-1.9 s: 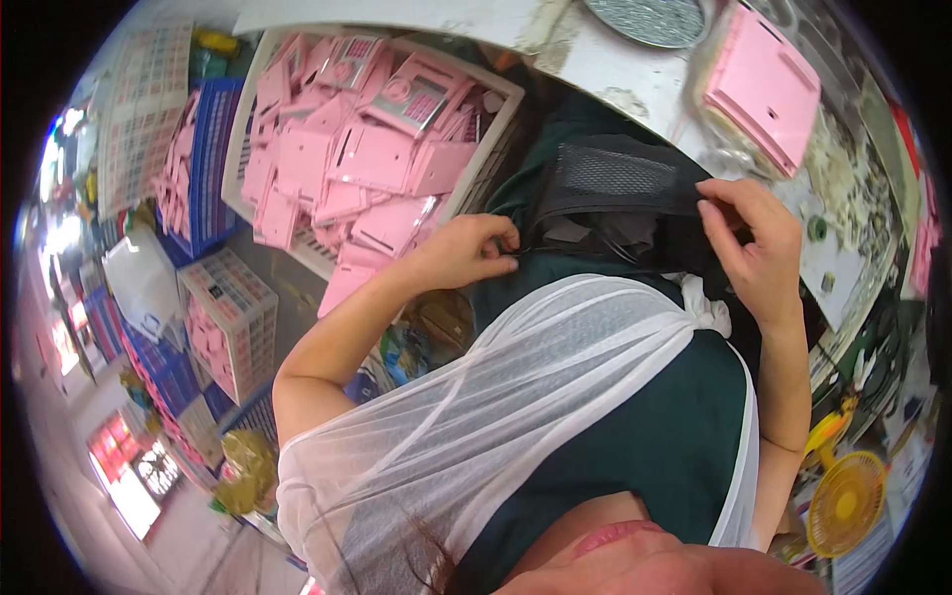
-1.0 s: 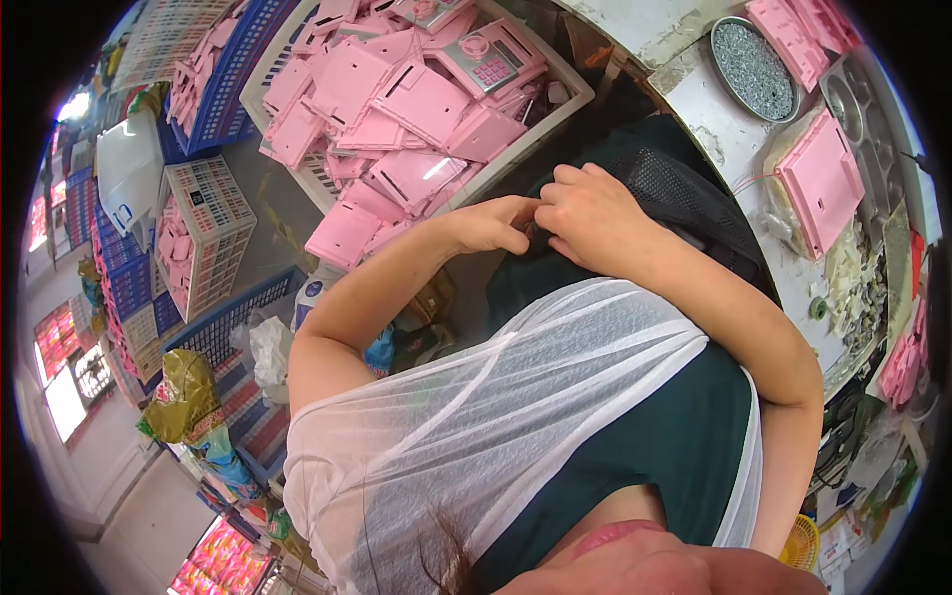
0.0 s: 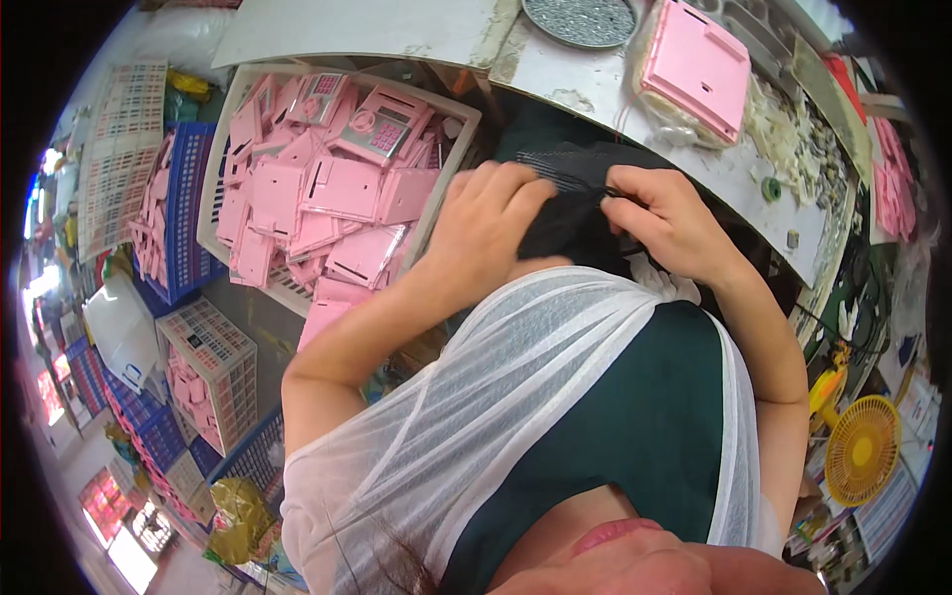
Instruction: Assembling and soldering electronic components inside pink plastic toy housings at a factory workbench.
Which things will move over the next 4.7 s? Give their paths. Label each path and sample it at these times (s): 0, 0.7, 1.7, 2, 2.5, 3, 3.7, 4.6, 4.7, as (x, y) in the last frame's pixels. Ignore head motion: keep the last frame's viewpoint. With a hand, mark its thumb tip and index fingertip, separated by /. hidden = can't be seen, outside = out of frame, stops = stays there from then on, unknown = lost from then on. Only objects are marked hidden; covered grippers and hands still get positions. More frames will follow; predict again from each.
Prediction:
left hand: (560, 236)/(549, 196) (577, 212)/(573, 193) (560, 224)/(585, 213) (540, 186)/(546, 164) (528, 177)/(534, 164) (528, 167)/(530, 168) (554, 202)/(572, 168) (500, 185)/(497, 166) (489, 190)/(484, 171)
right hand: (610, 207)/(626, 211) (620, 219)/(632, 213) (621, 226)/(622, 177) (625, 208)/(616, 157) (593, 207)/(594, 152) (590, 239)/(564, 158) (596, 202)/(598, 183) (586, 204)/(586, 147) (587, 199)/(586, 145)

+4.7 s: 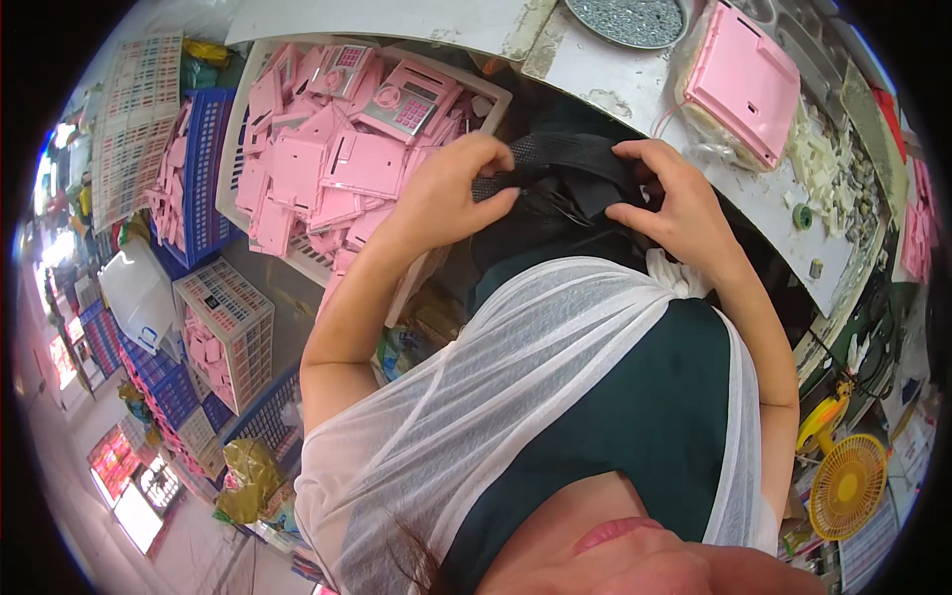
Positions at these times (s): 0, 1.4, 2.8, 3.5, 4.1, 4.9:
closed pink toy housing: (742, 83) (742, 83) (742, 83) (742, 83) (742, 83) (742, 62)
left hand: (515, 190)/(511, 169) (465, 255)/(459, 244) (715, 73)/(723, 59) outside outside (711, 58)/(693, 25)
right hand: (614, 210)/(619, 153) (622, 253)/(625, 248) (791, 175)/(797, 162) unknown

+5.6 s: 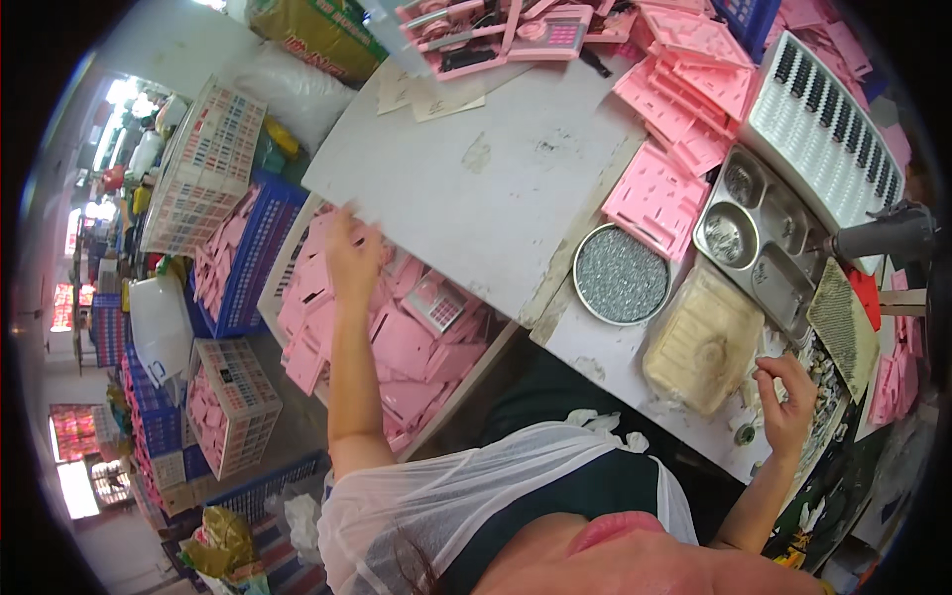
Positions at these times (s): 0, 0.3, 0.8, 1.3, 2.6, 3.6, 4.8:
open pink housing with circuit board: (547, 33) (535, 30) (724, 244) (700, 341) (704, 336) (707, 331) (690, 340)
left hand: (373, 233)/(352, 211) (554, 55)/(540, 34) (628, 203)/(641, 195) (654, 393)/(664, 387) (667, 422)/(686, 414) (640, 377)/(648, 366) (628, 384)/(640, 374)
right hand: (760, 375)/(764, 365) (736, 374)/(740, 363) (752, 356)/(743, 286) (730, 340)/(738, 350) (706, 427)/(716, 405) (656, 387)/(667, 376) (837, 145)/(841, 139)

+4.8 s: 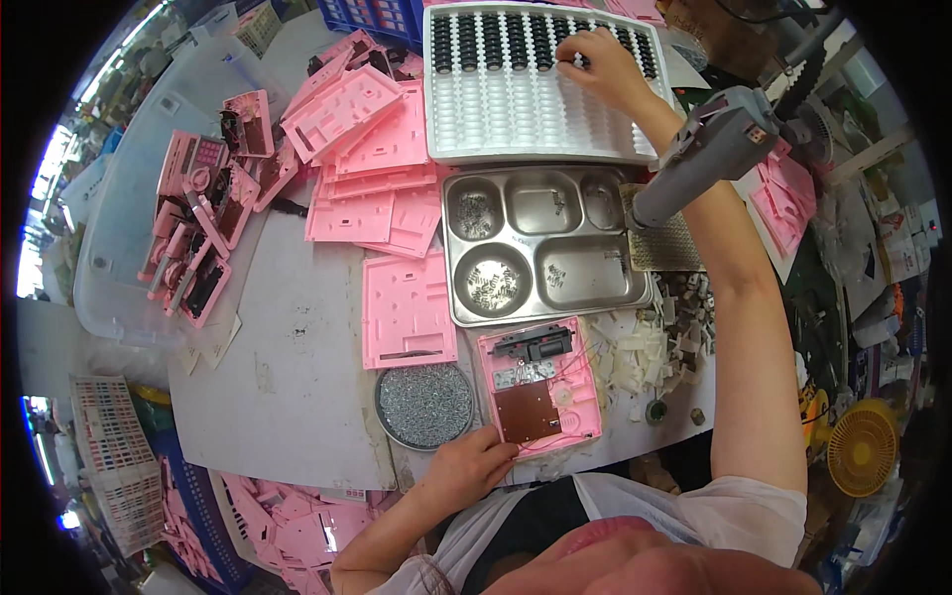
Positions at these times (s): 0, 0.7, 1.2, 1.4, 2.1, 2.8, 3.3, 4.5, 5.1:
white plastic latch piece: hidden hidden hidden hidden hidden (657, 326) (681, 316) (618, 428) (631, 430)
left hand: (511, 464)/(514, 450) (509, 456)/(512, 445) (513, 462)/(514, 450) (513, 459)/(514, 447) (509, 455)/(513, 443) (533, 352)/(532, 342) (577, 269)/(577, 258) (562, 423)/(583, 421) (583, 440)/(585, 438)
right hand: (567, 66)/(567, 56) (572, 62)/(577, 61) (550, 62)/(555, 58) (574, 66)/(576, 60) (575, 422)/(580, 410) (660, 327)/(656, 311) (658, 309)/(654, 309) (599, 434)/(601, 399) (634, 436)/(625, 409)

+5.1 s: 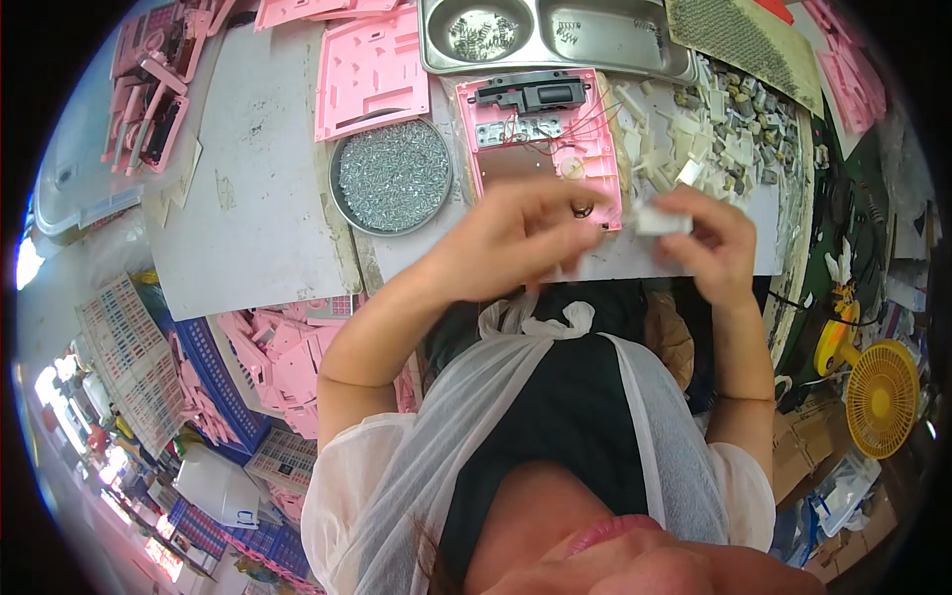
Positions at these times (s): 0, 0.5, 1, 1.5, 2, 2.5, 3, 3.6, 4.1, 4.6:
white plastic latch piece: (662, 222) (621, 166) (588, 168) stops
small gray metallic block: hidden hidden hidden (763, 122) (677, 194) (738, 181) (749, 191) (695, 221) (633, 239) (619, 241)
left hand: (593, 225)/(595, 227) (561, 205)/(564, 192) (563, 210)/(569, 180) (567, 223)/(587, 171) (648, 177)/(637, 171) (657, 18)/(650, 10) (648, 0)/outside (580, 246)/(595, 230) (598, 259)/(601, 219) (589, 250)/(598, 231)
right hand: (663, 242)/(653, 200) (642, 179)/(643, 153) (610, 182)/(606, 159) (748, 119)/(752, 104) (660, 204)/(670, 176) (745, 204)/(733, 152) (744, 213)/(749, 174) (700, 231)/(698, 198) (633, 265)/(631, 208) (618, 266)/(634, 217)

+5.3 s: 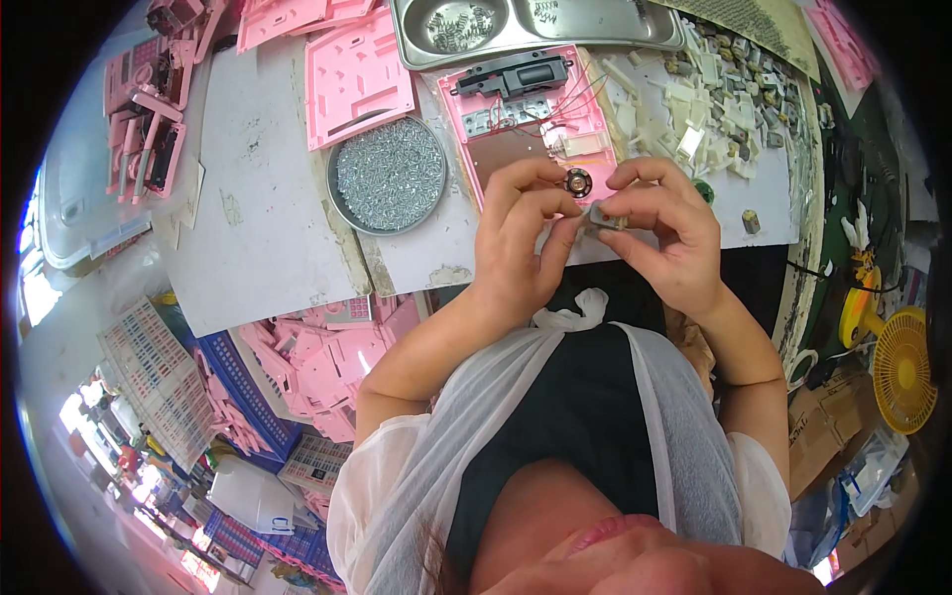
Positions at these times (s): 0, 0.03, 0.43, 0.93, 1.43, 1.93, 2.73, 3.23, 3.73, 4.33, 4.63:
small gray metallic block: (604, 217) (605, 217) (618, 197) (653, 157) (577, 105) stops
left hand: (570, 213)/(569, 206) (570, 213)/(569, 205) (558, 188)/(560, 173) (571, 108)/(564, 100) (514, 129)/(507, 118) (528, 92)/(522, 83) (528, 128)/(526, 112) (518, 128)/(511, 112) (468, 131)/(439, 108) (550, 121)/(553, 113) (552, 120)/(553, 108)
right hand: (606, 234)/(604, 202) (606, 233)/(605, 201) (620, 214)/(618, 185) (661, 174)/(655, 146) (595, 117)/(582, 92) (571, 113)/(561, 86) (573, 107)/(559, 81) (544, 121)/(545, 107) (572, 128)/(570, 109) (625, 122)/(633, 109) (875, 199)/(879, 198)

